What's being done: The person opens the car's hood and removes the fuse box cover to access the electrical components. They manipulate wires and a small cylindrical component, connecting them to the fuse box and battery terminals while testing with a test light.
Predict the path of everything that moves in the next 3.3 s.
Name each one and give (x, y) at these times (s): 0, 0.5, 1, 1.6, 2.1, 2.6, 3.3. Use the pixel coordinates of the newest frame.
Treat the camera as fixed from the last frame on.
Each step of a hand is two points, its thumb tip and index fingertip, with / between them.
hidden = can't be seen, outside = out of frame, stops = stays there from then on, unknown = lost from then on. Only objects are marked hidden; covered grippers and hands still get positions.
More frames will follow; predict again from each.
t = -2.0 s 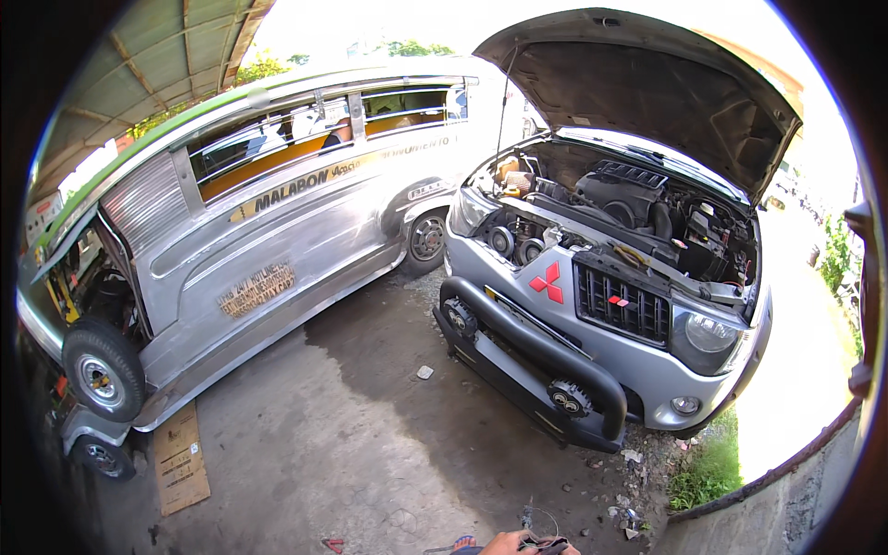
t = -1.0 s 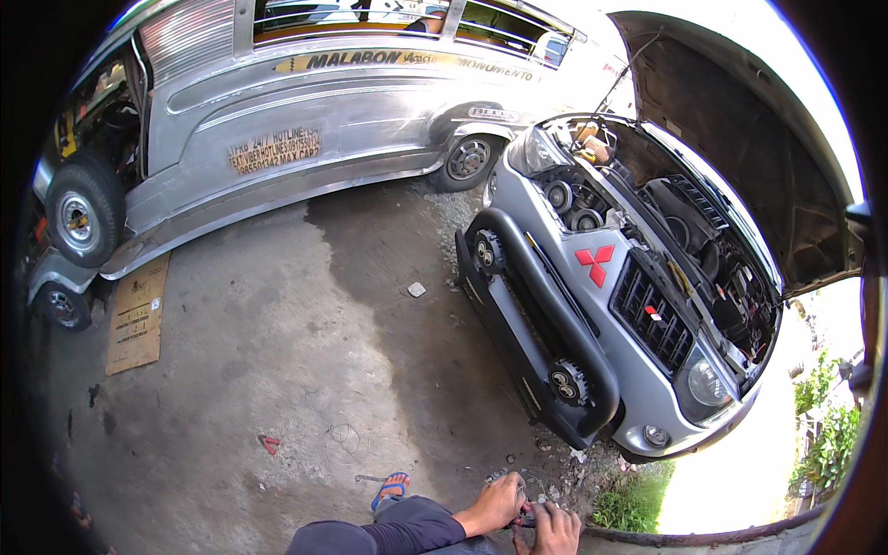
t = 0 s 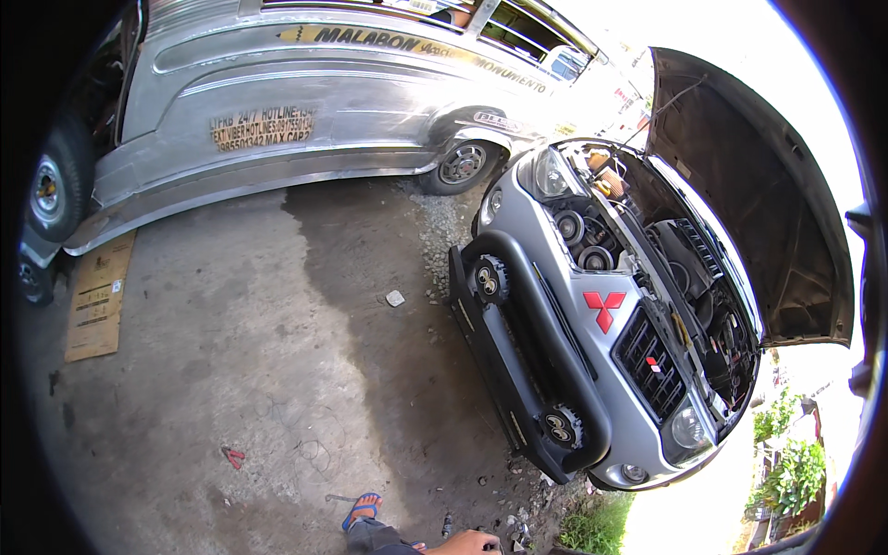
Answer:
left hand: (498, 553)/(499, 549) (492, 531)/(491, 540) (478, 535)/(486, 547) outside (467, 515)/(467, 513) (460, 515)/(459, 511) (473, 530)/(471, 526)
right hand: outside outside/(482, 550) outside/(486, 549) outside outside/(481, 538) outside/(464, 528) outside/(479, 536)

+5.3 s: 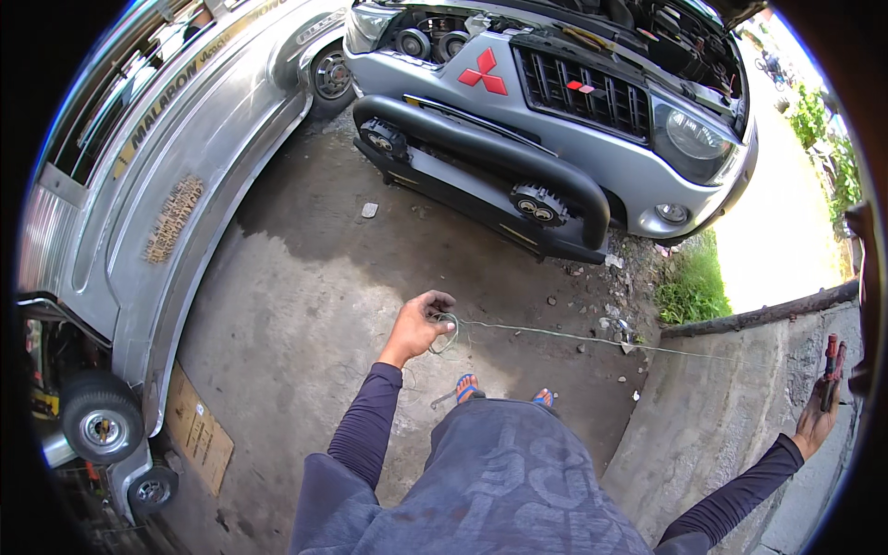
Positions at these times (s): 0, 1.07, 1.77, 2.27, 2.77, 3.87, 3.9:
test light probe with green wire: (438, 312) (525, 298) (592, 305) (699, 326) hidden (672, 64) (665, 59)
red battery clamp: (830, 372) (814, 442) (646, 391) (717, 383) hidden (795, 224) (796, 224)
left hand: (451, 320)/(450, 302) (513, 281)/(525, 272) (599, 309)/(607, 287) (635, 313)/(634, 308) (678, 341)/(673, 361) (686, 72)/(674, 66) (677, 66)/(663, 54)
right hand: (837, 387)/(834, 371) (821, 436)/(822, 418) (625, 351)/(609, 343) (702, 357)/(695, 347) (695, 369)/(687, 359) (820, 223)/(800, 215) (824, 226)/(804, 215)

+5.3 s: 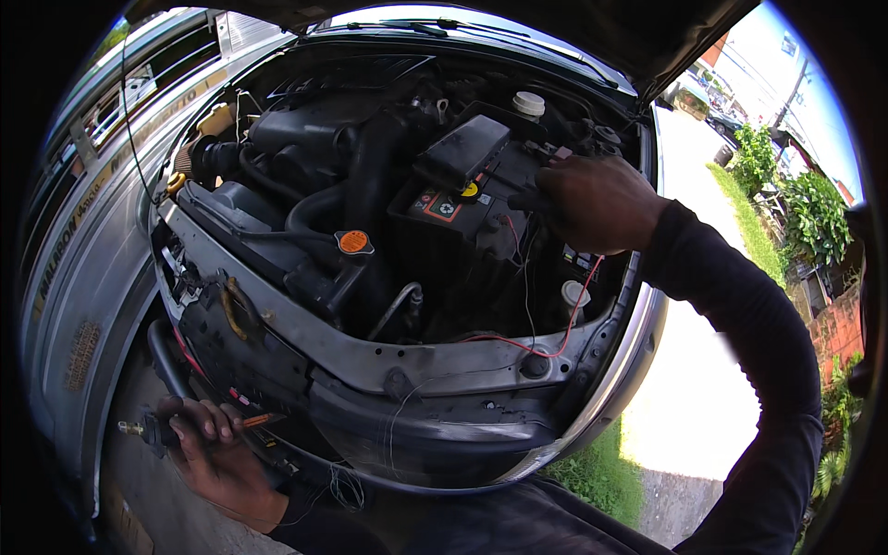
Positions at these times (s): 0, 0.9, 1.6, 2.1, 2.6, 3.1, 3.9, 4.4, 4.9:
test light probe with green wire: (178, 430) (253, 420) (657, 148) (627, 155) (613, 153) stops
red battery clamp: (534, 198) hidden hidden (516, 177) stops
black fuse box cover: (463, 148) (463, 148) (463, 148) (463, 148) (474, 145) (442, 120) stops
left hand: (172, 426)/(177, 389) (295, 413)/(264, 350) (600, 198)/(592, 118) (445, 189)/(397, 169) (457, 176)/(417, 150) (383, 129)/(375, 149) (384, 129)/(375, 148) (383, 131)/(372, 151) (378, 134)/(369, 152)
right hand: (565, 224)/(559, 199) (509, 201)/(471, 187) (662, 154)/(642, 138) (623, 165)/(623, 141) (606, 174)/(608, 141) (605, 177)/(607, 142) (605, 178)/(607, 140) (605, 179)/(607, 142) (607, 185)/(607, 146)

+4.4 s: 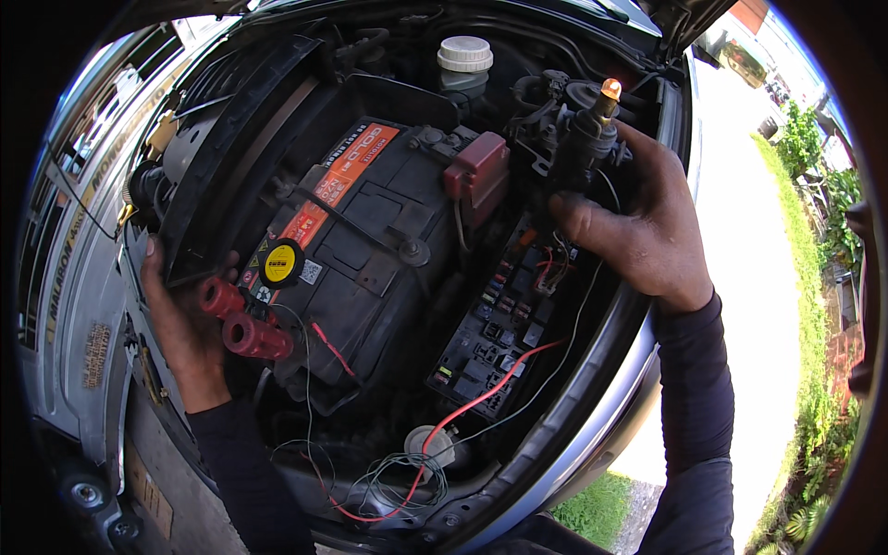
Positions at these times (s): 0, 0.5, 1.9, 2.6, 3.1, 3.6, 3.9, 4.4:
test light probe with green wire: (583, 147) (581, 154) (570, 184) (570, 192) (577, 196) (579, 195) (621, 161) (585, 167)
black fuse box cover: (243, 155) (242, 156) (237, 154) (258, 150) (291, 162) (303, 171) (286, 163) (287, 164)
left hand: (149, 240)/(188, 226) (148, 243)/(186, 227) (153, 254)/(181, 232) (153, 250)/(208, 229) (162, 250)/(213, 227) (165, 254)/(211, 231) (155, 256)/(193, 232) (156, 259)/(187, 234)
right hand: (538, 223)/(572, 123) (547, 233)/(574, 131) (552, 254)/(562, 152) (556, 246)/(562, 162) (563, 245)/(560, 193) (568, 250)/(561, 172) (582, 203)/(618, 119) (565, 226)/(577, 138)

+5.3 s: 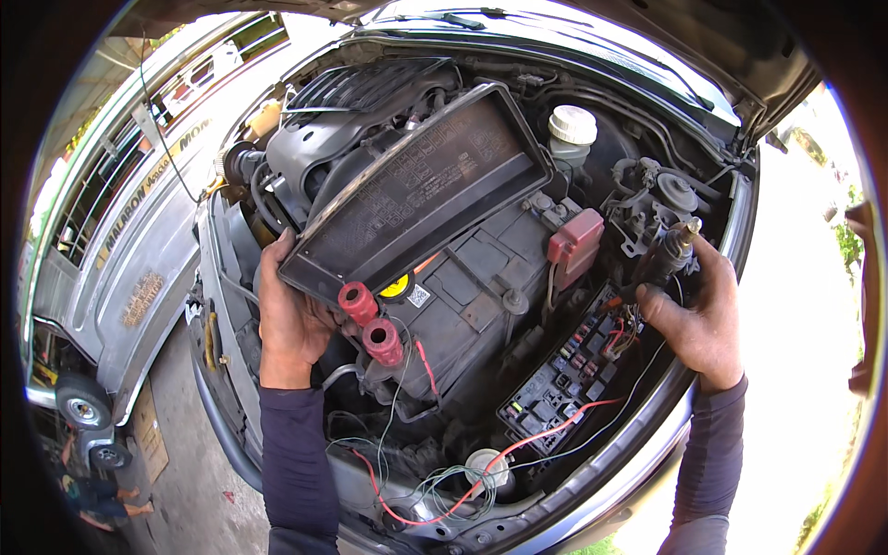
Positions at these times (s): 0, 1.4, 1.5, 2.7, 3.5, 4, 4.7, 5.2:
left hand: (277, 236)/(321, 230) (281, 230)/(339, 235) (281, 231)/(338, 235) (283, 233)/(331, 228) (272, 231)/(314, 228) (274, 239)/(310, 222) (267, 235)/(302, 226) (265, 238)/(303, 226)
right hand: (645, 293)/(651, 235) (648, 298)/(677, 231) (648, 298)/(678, 231) (653, 302)/(672, 229) (644, 299)/(669, 233) (643, 314)/(642, 251) (636, 316)/(644, 247) (637, 309)/(656, 233)

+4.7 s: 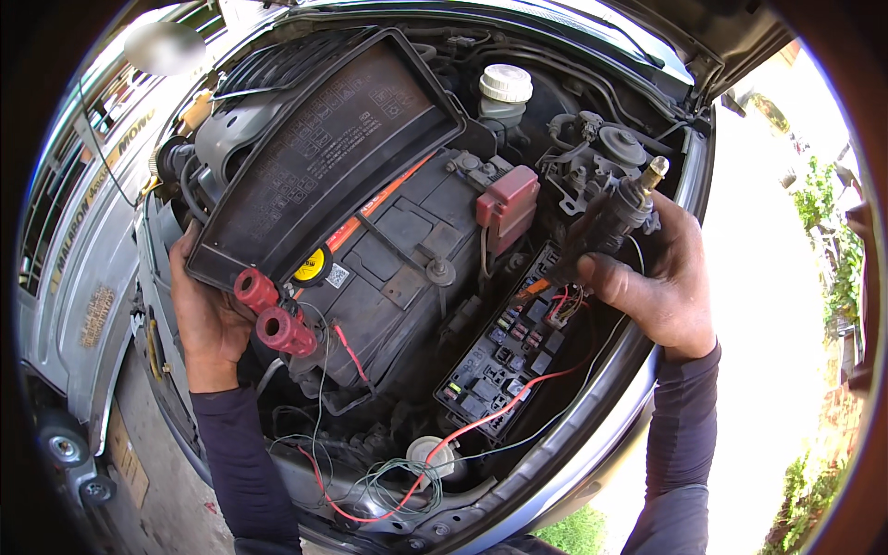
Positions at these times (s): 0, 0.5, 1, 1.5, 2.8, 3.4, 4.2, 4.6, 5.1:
test light probe with green wire: (610, 219) (608, 219) (615, 215) (614, 216) (605, 223) (608, 225) (617, 224) (636, 222) (642, 235)
black fuse box cover: (327, 155) (326, 155) (328, 154) (326, 154) (332, 168) (329, 166) (328, 178) (321, 189) (310, 203)
left hand: (184, 231)/(219, 216) (182, 234)/(220, 216) (184, 232)/(219, 217) (184, 232)/(223, 215) (198, 233)/(234, 219) (202, 229)/(247, 216) (192, 218)/(241, 212) (207, 209)/(256, 188) (198, 215)/(251, 190)
right hand: (579, 279)/(585, 202) (580, 271)/(599, 187) (578, 271)/(601, 186) (590, 268)/(592, 200) (580, 278)/(606, 188) (588, 270)/(613, 190) (611, 250)/(615, 192) (639, 234)/(632, 193) (647, 245)/(638, 202)

